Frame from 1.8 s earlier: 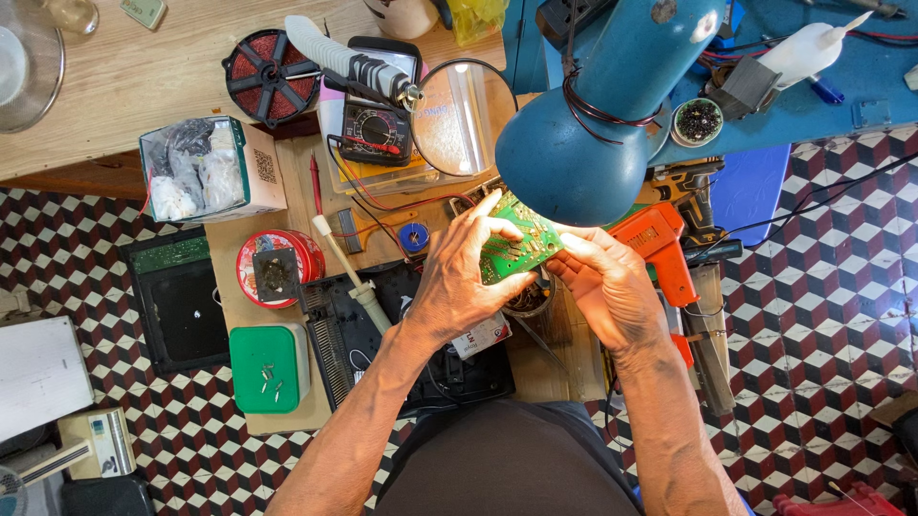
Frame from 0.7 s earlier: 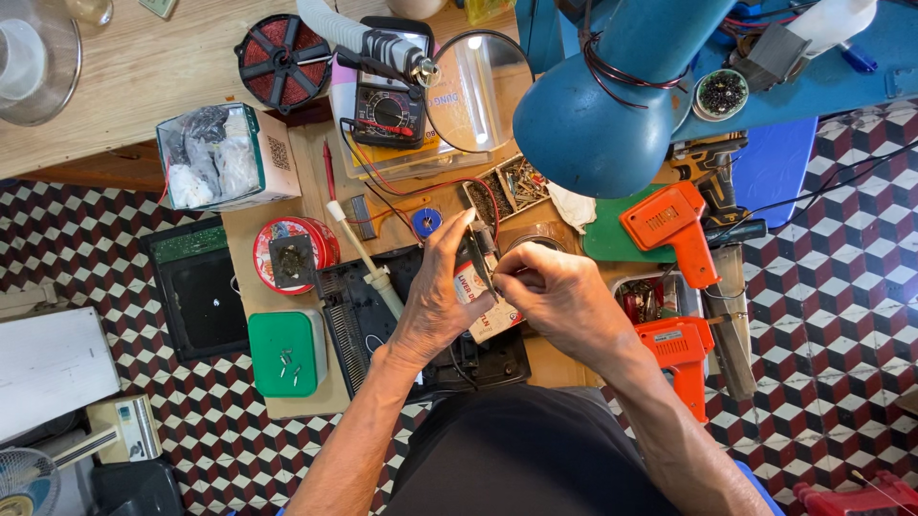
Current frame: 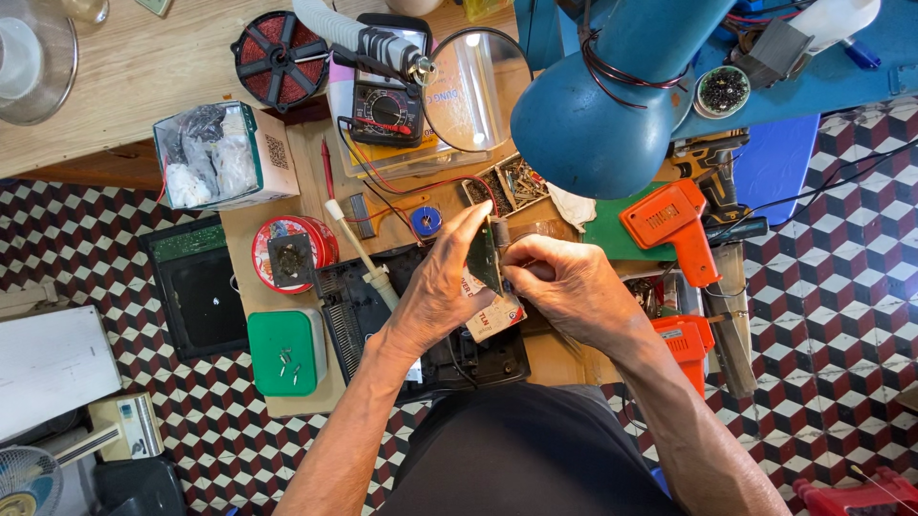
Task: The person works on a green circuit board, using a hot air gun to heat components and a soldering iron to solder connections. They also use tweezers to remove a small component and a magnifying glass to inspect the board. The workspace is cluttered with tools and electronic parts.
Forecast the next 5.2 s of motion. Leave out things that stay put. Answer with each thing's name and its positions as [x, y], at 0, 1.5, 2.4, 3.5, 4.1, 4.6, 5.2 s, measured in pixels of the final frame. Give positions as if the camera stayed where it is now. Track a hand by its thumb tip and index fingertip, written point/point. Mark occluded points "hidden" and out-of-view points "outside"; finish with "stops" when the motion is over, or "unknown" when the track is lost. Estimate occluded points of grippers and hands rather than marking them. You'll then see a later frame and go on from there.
green circuit board: [486, 255] [522, 254] [529, 236] [512, 276] [507, 278] stops
left hand: [503, 296]/[487, 207] [524, 288]/[526, 198] [538, 273]/[504, 181] [532, 235]/[517, 213] [517, 241]/[523, 224] [515, 237]/[520, 226] [514, 233]/[521, 226]
right hand: [506, 276]/[503, 272] [550, 258]/[546, 263] [575, 233]/[559, 230] [569, 237]/[567, 214] [557, 241]/[555, 221] stops

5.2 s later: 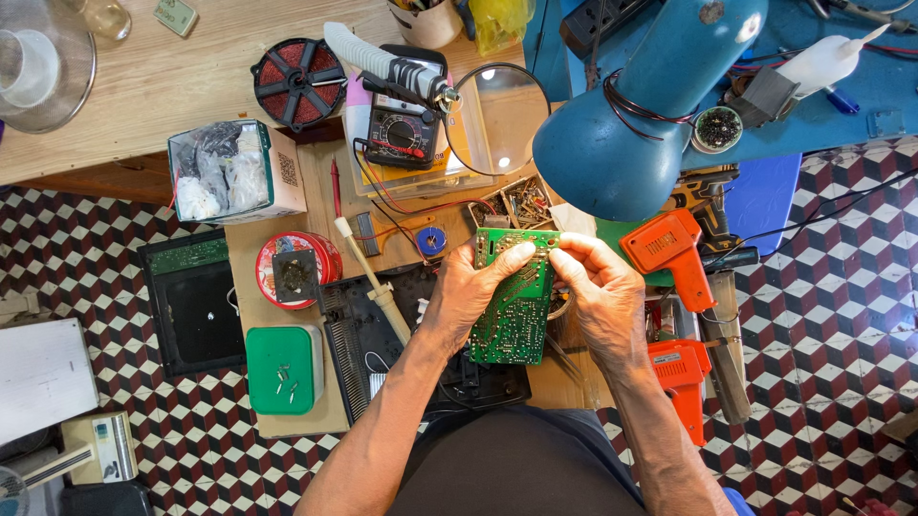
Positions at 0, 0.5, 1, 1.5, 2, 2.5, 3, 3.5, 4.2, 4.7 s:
green circuit board: [512, 297] [511, 296] [521, 279] [524, 276] [527, 278] [511, 307] [511, 306] [507, 304] [511, 308] [515, 307]
left hand: [523, 250]/[528, 244] [523, 252]/[532, 243] [533, 272]/[528, 252] [546, 285]/[530, 267] [540, 278]/[527, 270] [529, 256]/[531, 257] [517, 249]/[529, 253] [514, 247]/[525, 251] [512, 262]/[525, 251] [525, 255]/[539, 253]
right hand: [557, 258]/[553, 240] [556, 258]/[553, 242] [576, 250]/[562, 240] [574, 251]/[563, 250] [566, 255]/[560, 258] [558, 243]/[549, 248] [556, 237]/[541, 239] [557, 239]/[540, 240] [565, 236]/[546, 235] [568, 237]/[548, 233]

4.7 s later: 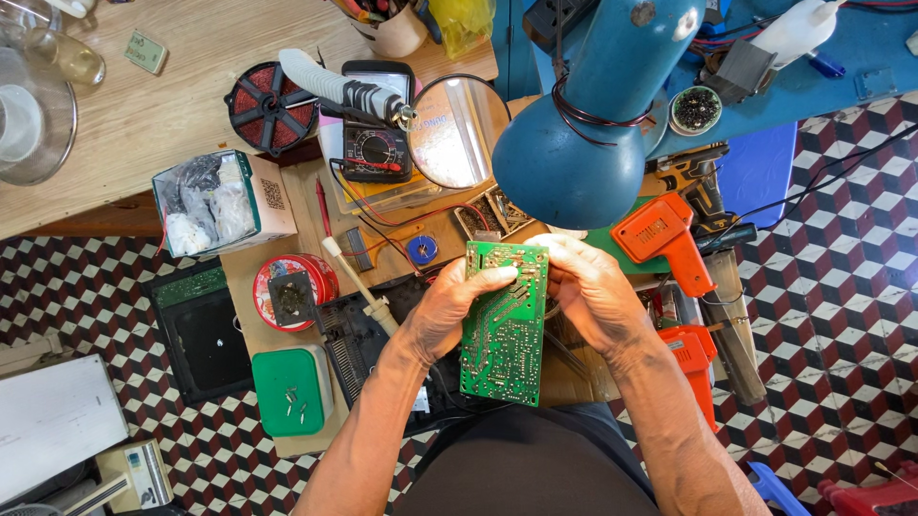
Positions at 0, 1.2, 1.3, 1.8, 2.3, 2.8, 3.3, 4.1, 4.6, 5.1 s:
left hand: [507, 270]/[524, 265] [515, 273]/[527, 267] [517, 275]/[525, 263] [512, 270]/[523, 265] [498, 261]/[525, 255] [483, 257]/[517, 258] [490, 262]/[521, 258] stops

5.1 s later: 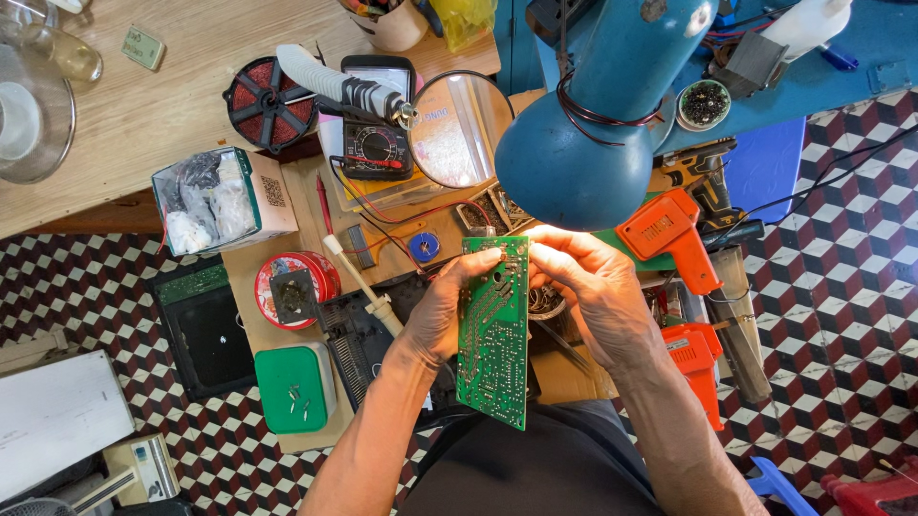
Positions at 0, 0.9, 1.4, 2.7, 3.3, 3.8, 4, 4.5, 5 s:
green circuit board: [493, 331] [497, 326] [498, 327] [506, 316] [514, 306] [501, 328] [508, 346] [483, 365] [467, 357]
orange soldering gun: [690, 348] [690, 348] [690, 348] hidden hidden [690, 355] [689, 357] [701, 361] [733, 395]
left hand: [490, 255]/[522, 253] [497, 256]/[517, 258] [498, 258]/[520, 262] [528, 270]/[509, 243] [536, 270]/[518, 250] [502, 264]/[514, 264] [506, 272]/[525, 273] [481, 297]/[507, 294] [454, 293]/[478, 289]
right hand: [541, 253]/[524, 239] [549, 251]/[531, 239] [552, 251]/[533, 239] [548, 258]/[537, 242] [557, 258]/[549, 236] [700, 364]/[727, 347] [677, 389]/[734, 364] [707, 393]/[740, 366] [665, 376]/[665, 366]

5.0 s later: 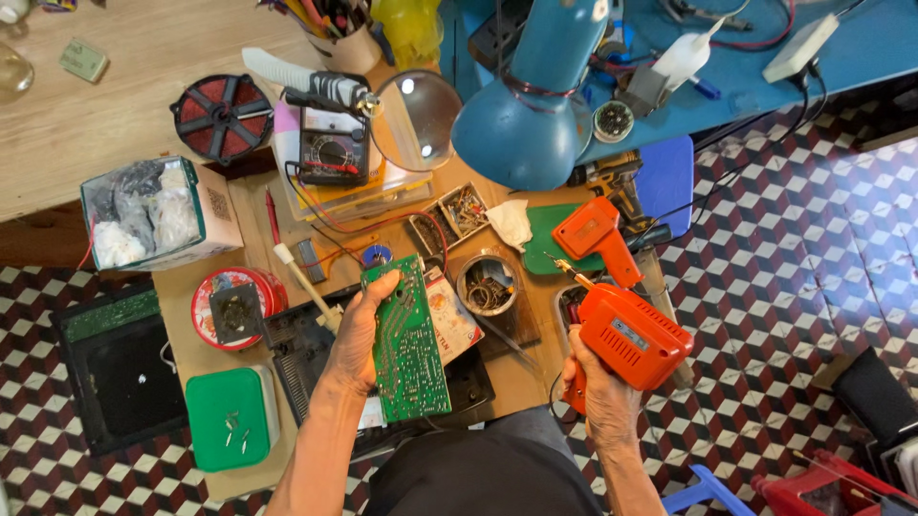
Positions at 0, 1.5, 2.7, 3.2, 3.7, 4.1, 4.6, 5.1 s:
green circuit board: [406, 341] [440, 310] [440, 326] [440, 322] [432, 327] [432, 323] [434, 322] [439, 311]
orange soldering gun: [628, 338] [651, 167] [584, 314] [594, 315] [676, 205] [668, 177] [676, 181] [610, 295]
left hand: [390, 280]/[413, 279] [426, 247]/[446, 248] [421, 266]/[440, 265] [422, 265]/[441, 264] [416, 267]/[433, 270] [416, 265]/[444, 271] [418, 262]/[443, 267] [422, 252]/[442, 253]
right hand: [578, 338]/[578, 332] [606, 179]/[608, 183] [538, 339]/[535, 345] [544, 338]/[543, 341] [619, 212]/[619, 220] [624, 183]/[616, 189] [630, 185]/[621, 191] [555, 317]/[552, 301]

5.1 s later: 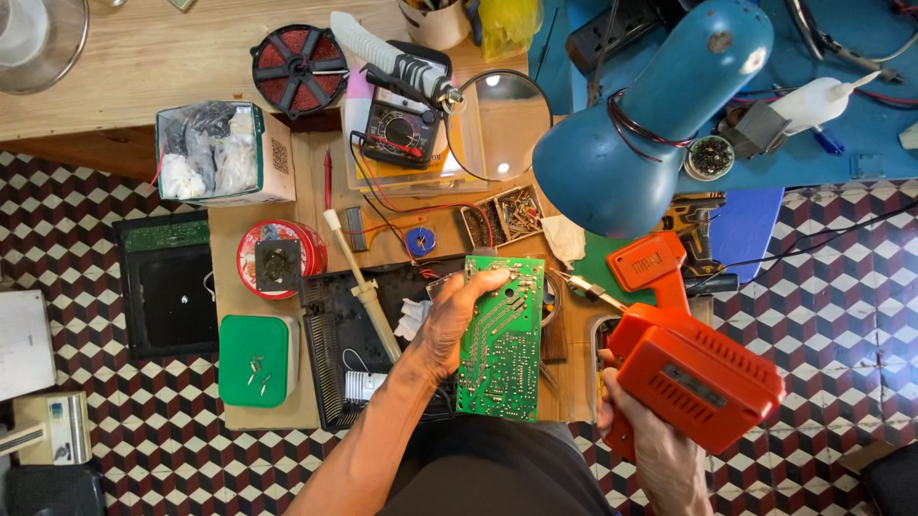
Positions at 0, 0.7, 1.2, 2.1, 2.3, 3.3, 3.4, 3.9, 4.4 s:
orange soldering gun: [691, 378] [658, 374] [654, 369] stops
left hand: [500, 273]/[518, 277] [494, 284]/[513, 288] [495, 283]/[508, 294] stops
right hand: [619, 376]/[617, 355] [593, 381]/[587, 385] [592, 381]/[584, 382] [588, 380]/[581, 373] [589, 382]/[584, 365] [587, 381]/[583, 370] [587, 381]/[583, 373] [588, 381]/[582, 373] [587, 382]/[583, 364]

